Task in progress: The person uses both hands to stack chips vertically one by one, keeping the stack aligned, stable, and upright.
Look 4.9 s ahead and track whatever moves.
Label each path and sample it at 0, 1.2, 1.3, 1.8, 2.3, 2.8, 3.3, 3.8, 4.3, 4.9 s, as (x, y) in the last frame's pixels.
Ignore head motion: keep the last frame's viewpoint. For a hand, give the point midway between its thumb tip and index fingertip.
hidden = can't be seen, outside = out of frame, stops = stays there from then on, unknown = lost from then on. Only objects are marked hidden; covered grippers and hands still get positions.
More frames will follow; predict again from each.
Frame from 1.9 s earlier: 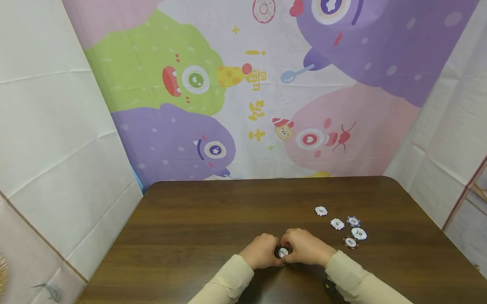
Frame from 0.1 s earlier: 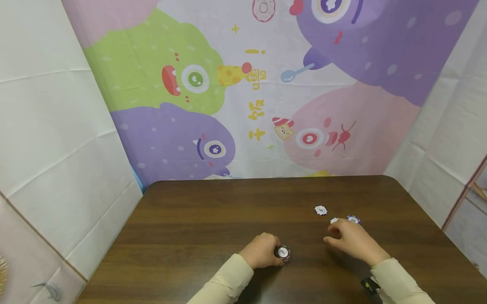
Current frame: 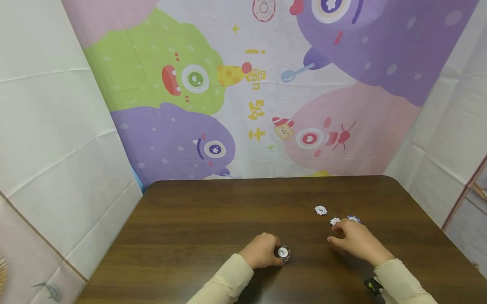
brown poker chip with white center: hidden (350, 241) (350, 241) (349, 241) (334, 234) (311, 231) (293, 240) (286, 246) (284, 251) (284, 251)
right hand: (323, 232) (342, 239) (342, 239) (342, 239) (327, 231) (305, 229) (288, 236) (281, 242) (279, 246) (279, 247)

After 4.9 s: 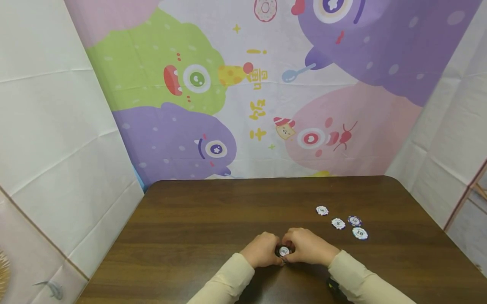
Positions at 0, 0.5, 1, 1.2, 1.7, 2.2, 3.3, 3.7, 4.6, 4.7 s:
white poker chip marked 5: (338, 223) (338, 223) (338, 223) (338, 223) (338, 223) (335, 220) (336, 223) (328, 220) (297, 231) (294, 233)
right hand: (280, 247) (283, 238) (299, 226) (306, 221) (320, 215) (325, 216) (333, 223) (323, 220) (292, 228) (290, 231)

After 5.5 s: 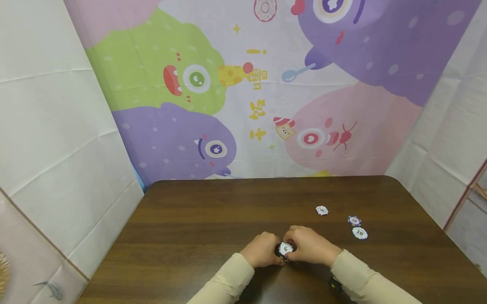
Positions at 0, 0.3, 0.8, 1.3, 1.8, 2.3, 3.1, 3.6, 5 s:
white poker chip marked 5: (322, 210) (322, 210) (322, 210) (322, 210) (322, 210) (320, 210) (318, 209) (319, 209) (308, 213)
right hand: (282, 244) (281, 245) (280, 247) (279, 245) (285, 227) (297, 211) (308, 208) (312, 210) (302, 211)

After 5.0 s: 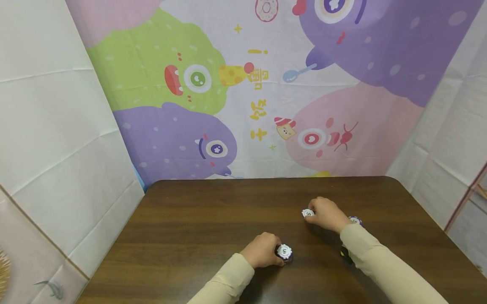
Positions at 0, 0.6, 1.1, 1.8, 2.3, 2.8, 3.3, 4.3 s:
white poker chip marked 5: (308, 214) (295, 233) (289, 247) (285, 251) stops
right hand: (302, 212) (290, 230) (284, 243) (279, 247) (279, 247) (279, 246) (301, 230) (351, 232)

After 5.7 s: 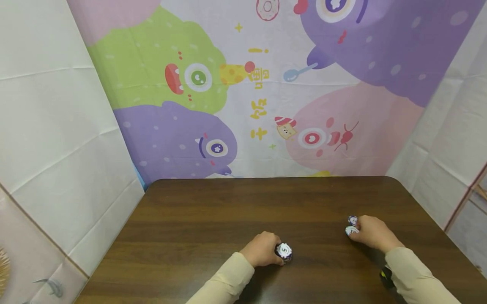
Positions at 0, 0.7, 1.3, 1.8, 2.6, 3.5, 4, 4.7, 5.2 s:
blue-edged white poker chip marked 10: (352, 231) (310, 230) (289, 242) (287, 246) (284, 249) stops
right hand: (347, 231) (305, 227) (285, 238) (283, 242) (280, 245) (285, 237) (316, 215) (342, 210) (346, 217)

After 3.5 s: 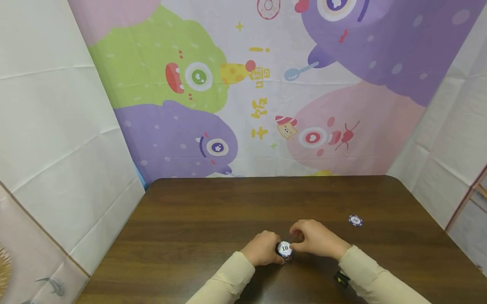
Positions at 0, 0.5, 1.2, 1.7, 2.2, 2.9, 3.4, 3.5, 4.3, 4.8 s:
purple poker chip marked 10: (355, 220) (355, 220) (355, 220) (353, 220) (353, 219) (350, 217) (329, 215) (323, 217) (292, 245) (289, 247)
right hand: (286, 236) (317, 214) (342, 209) (346, 217) (347, 219) (343, 217) (321, 214) (316, 215) (288, 241) (284, 244)

